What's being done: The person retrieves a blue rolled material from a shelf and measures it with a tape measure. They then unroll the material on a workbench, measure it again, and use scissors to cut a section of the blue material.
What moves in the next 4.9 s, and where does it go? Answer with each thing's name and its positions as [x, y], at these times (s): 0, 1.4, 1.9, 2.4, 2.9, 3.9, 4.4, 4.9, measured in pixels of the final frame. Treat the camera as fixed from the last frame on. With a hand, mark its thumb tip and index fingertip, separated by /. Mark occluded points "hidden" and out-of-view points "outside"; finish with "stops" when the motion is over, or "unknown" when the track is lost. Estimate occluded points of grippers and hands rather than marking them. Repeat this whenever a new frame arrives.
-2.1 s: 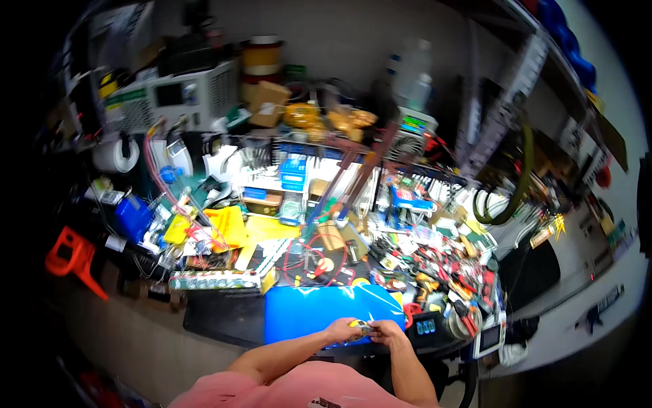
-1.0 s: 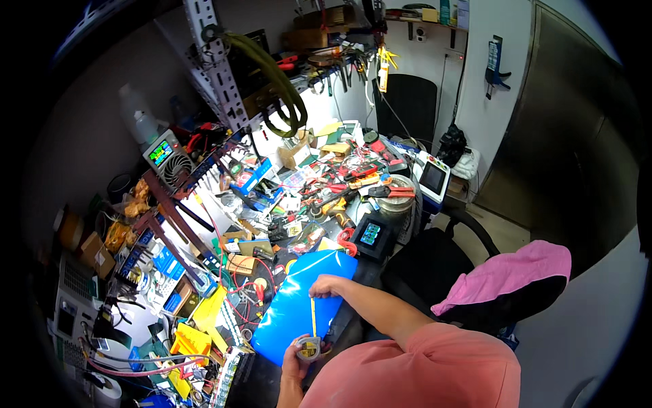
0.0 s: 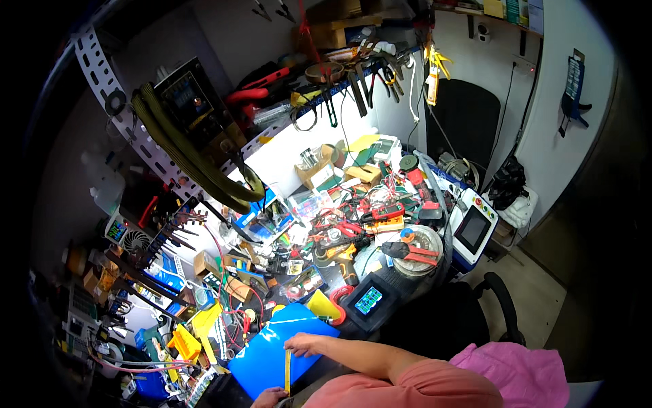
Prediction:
yellow tape measure: [287, 375] [294, 367] [297, 368] [302, 366] [306, 356] [316, 349] stops
left hand: [285, 392]/[290, 395] [285, 376]/[284, 378] [285, 378]/[285, 379] [288, 375]/[288, 376] [296, 367]/[298, 368] [308, 361]/[309, 360] [310, 364]/[311, 364] [314, 362]/[311, 361]
right hand: [282, 346]/[284, 349] [332, 330]/[336, 324] [332, 339]/[335, 334] [336, 334]/[336, 334] [338, 330]/[336, 330] [338, 331]/[339, 329] [341, 328]/[340, 320] [345, 323]/[345, 319]

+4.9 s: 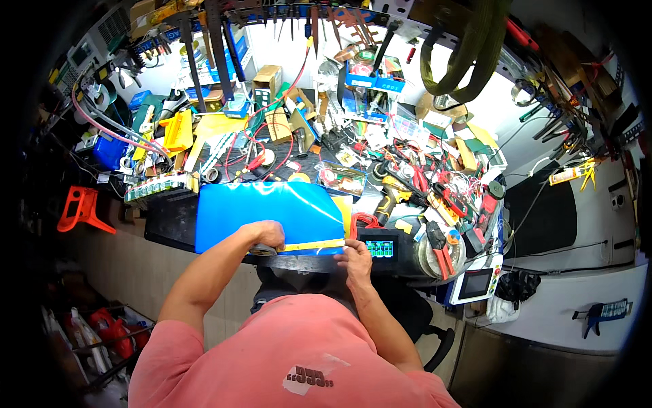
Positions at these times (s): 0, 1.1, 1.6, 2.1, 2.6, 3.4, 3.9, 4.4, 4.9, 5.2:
yellow tape measure: [301, 246] [314, 246] [303, 238] [282, 240] [289, 242] [273, 249] [269, 249] stops
left hand: [283, 251]/[280, 246] [288, 249]/[288, 245] [262, 241]/[258, 232] [223, 244]/[222, 237] [221, 242]/[226, 240] [215, 245]/[213, 241] [210, 244]/[205, 243] [209, 248]/[202, 236] stops
right hand: [344, 246]/[347, 242] [351, 241]/[353, 238] [366, 235]/[367, 230] [373, 227]/[374, 227] [390, 229]/[387, 230] [385, 244]/[382, 243] [375, 240]/[376, 241] stops

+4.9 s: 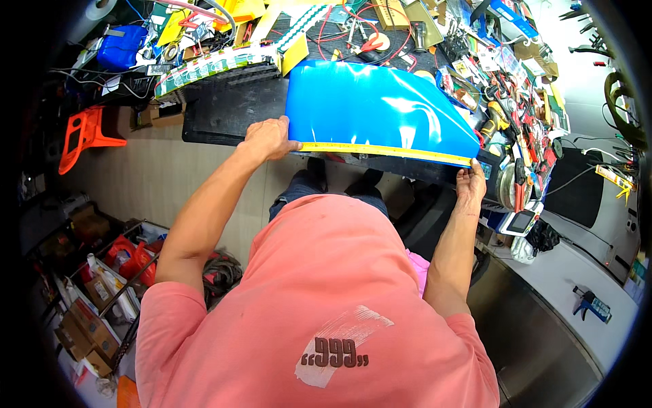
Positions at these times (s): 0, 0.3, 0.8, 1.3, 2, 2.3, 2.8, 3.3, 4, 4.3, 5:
yellow tape measure: [369, 149] [370, 150] [371, 150] [371, 150] [371, 150] [367, 151] [377, 149] [359, 147] [351, 144] [351, 144] [346, 152]
glossy blue plastic sheet: [375, 110] [376, 110] [377, 112] [380, 112] [383, 114] [377, 113] [380, 113] [364, 111] [354, 110] stops
left hand: [298, 147]/[279, 132] [299, 146]/[281, 128] [300, 145]/[281, 131] [298, 144]/[280, 128] [297, 143]/[278, 130] [299, 145]/[281, 128] [299, 144]/[276, 128] [288, 142]/[266, 131] [282, 143]/[262, 132] [283, 143]/[262, 131] [286, 147]/[263, 132]
right hand: [474, 160]/[474, 159] [474, 161]/[474, 161] [472, 161]/[473, 160] [468, 159]/[465, 159] [461, 161]/[458, 161] [462, 162]/[459, 162] [454, 158]/[452, 157] [442, 158]/[435, 160] [448, 173]/[440, 176] [470, 180]/[463, 182] [528, 148]/[535, 146]

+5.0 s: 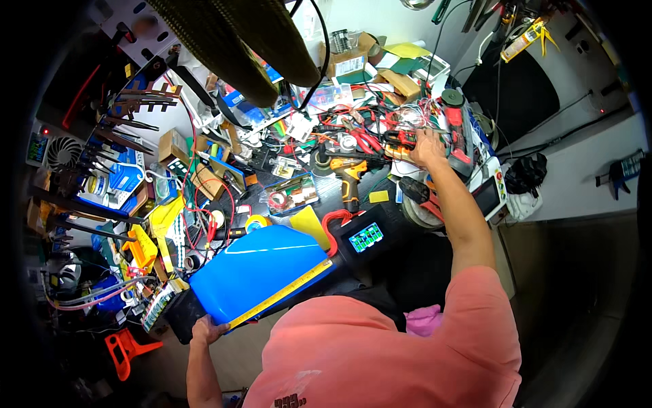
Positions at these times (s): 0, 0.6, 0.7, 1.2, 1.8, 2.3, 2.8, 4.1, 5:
yellow tape measure: [273, 299] [273, 305] [275, 306] [275, 307] [273, 307] [272, 308] [269, 308] hidden [319, 266]
glossy blue plastic sheet: [258, 270] [258, 276] [260, 276] [259, 276] [256, 277] [258, 277] [256, 275] [272, 244] [257, 260]
red and orange multimeters with leads: [405, 145] [401, 145] [401, 145] [433, 113] [404, 149] [410, 150] stops
left hand: [228, 328]/[212, 324] [228, 328]/[212, 325] [229, 329]/[213, 327] [227, 330]/[212, 328] [226, 330]/[211, 327] [228, 329]/[212, 326] [228, 328]/[220, 326] [224, 319]/[221, 315] [228, 325]/[226, 321]
right hand: [413, 148]/[419, 135] [414, 147]/[412, 133] [416, 146]/[413, 133] [439, 125]/[448, 110] [396, 164]/[403, 144] [350, 188]/[356, 162] [332, 210]/[339, 187] stops

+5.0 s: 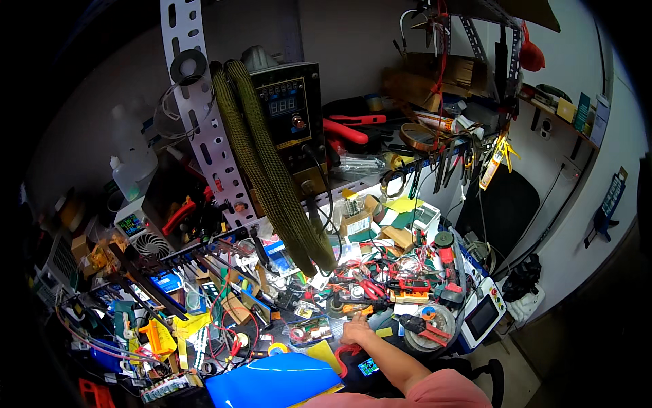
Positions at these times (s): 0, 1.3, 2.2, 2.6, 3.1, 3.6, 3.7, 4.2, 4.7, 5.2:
yellow tape measure: [328, 392] outside outside outside outside outside outside outside outside outside
glossy blue plastic sheet: [270, 381] [271, 386] [269, 387] [270, 387] [269, 386] [273, 391] [274, 393] [278, 386] [267, 385] [265, 394]
right hand: [340, 341]/[349, 324] [345, 341]/[354, 322] [351, 325]/[356, 315] [341, 359]/[343, 355] [354, 382]/[358, 375] [284, 383]/[284, 380] [280, 380]/[281, 380] [258, 393]/[258, 395] [263, 387]/[265, 392] [268, 382]/[270, 389]

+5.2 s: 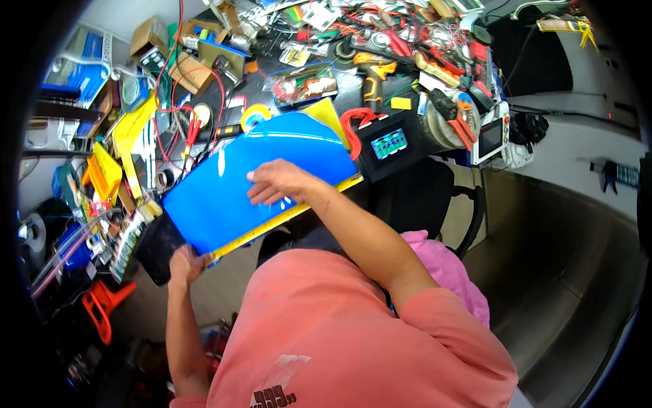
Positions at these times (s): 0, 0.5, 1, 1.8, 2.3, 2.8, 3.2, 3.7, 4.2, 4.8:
yellow tape measure: [270, 224] [279, 224] [279, 220] [261, 227] [253, 229] [262, 229] [260, 229] [266, 228] [269, 222] [274, 221]
glossy blue plastic sheet: [239, 189] [252, 185] [252, 182] [245, 185] [238, 187] [243, 189] [245, 188] [249, 188] stops
red and orange multimeters with leads: [440, 64] [440, 64] [440, 64] [442, 66] [441, 68] [435, 54] [439, 51] [436, 70] stops
right hand: [250, 174]/[250, 183] [255, 163]/[257, 178] [254, 162]/[257, 176] [414, 83]/[436, 49] [418, 65]/[427, 48] [439, 62]/[444, 52] [443, 62]/[447, 49] [415, 75]/[430, 48] [369, 109]/[377, 90] [351, 165]/[356, 166]

